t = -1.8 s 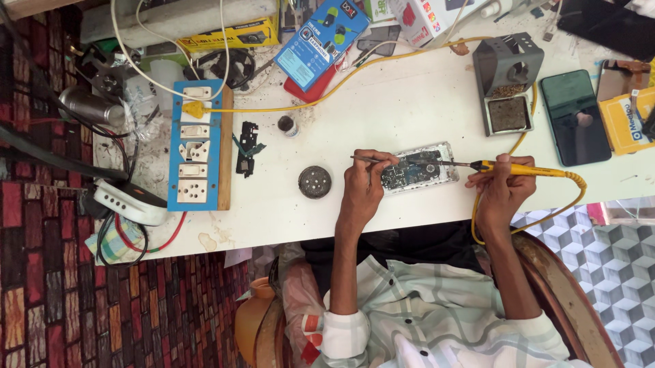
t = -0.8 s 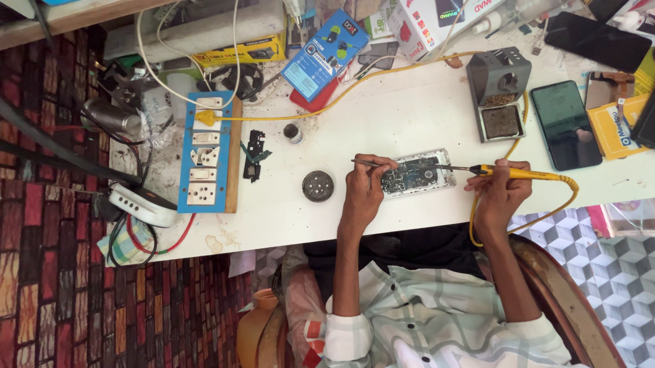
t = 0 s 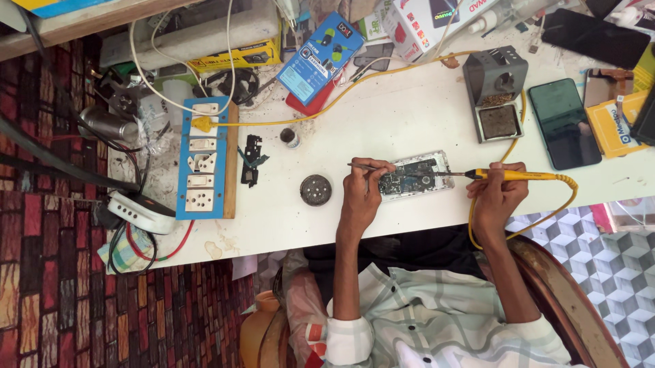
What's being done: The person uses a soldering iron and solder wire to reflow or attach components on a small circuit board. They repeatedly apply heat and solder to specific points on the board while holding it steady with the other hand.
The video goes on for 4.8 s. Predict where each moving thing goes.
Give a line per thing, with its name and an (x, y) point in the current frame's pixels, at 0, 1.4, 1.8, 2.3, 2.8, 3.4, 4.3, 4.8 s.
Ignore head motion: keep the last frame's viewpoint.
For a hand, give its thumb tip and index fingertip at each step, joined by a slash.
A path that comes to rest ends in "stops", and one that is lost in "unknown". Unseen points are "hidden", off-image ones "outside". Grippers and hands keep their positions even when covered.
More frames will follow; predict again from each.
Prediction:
yellow soldering iron: (494, 175) (525, 169) (524, 172) (522, 165) (511, 170) (511, 171) (502, 178) (505, 178)
opened white phone with exposed circuit board: (413, 176) (424, 170) (402, 174) (399, 168) (400, 172) (405, 171) stops
thin metal tweezers: (369, 168) hidden (384, 151) (388, 173) (387, 171) (386, 169) (372, 162) (373, 167)
left hand: (379, 168)/(377, 167) (433, 182)/(418, 146) (410, 170)/(374, 176) (402, 172)/(375, 168) (420, 206)/(386, 188) (386, 169)/(400, 165) (373, 161)/(379, 159) (379, 166)/(380, 163)
right hand: (497, 163)/(494, 171) (553, 169)/(537, 169) (548, 169)/(530, 171) (550, 160)/(532, 165) (537, 163)/(522, 170) (530, 159)/(518, 167) (506, 165)/(506, 176) (507, 165)/(507, 174)

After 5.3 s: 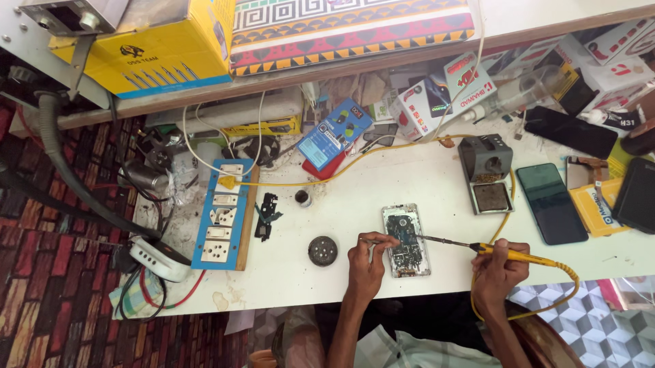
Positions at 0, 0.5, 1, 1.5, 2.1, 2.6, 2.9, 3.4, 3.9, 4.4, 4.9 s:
yellow soldering iron: (497, 251) (497, 254) (490, 247) (486, 247) (488, 247) (486, 247) (487, 246) (486, 247) (492, 252) (487, 250) (484, 248)
right hand: (503, 239)/(500, 248) (501, 243)/(497, 248) (490, 235)/(488, 244) (485, 236)/(483, 242) (487, 236)/(485, 240) (485, 236)/(483, 241) (487, 236)/(484, 242) (485, 237)/(483, 242) (492, 241)/(490, 246) (488, 241)/(484, 244) (483, 239)/(480, 243)

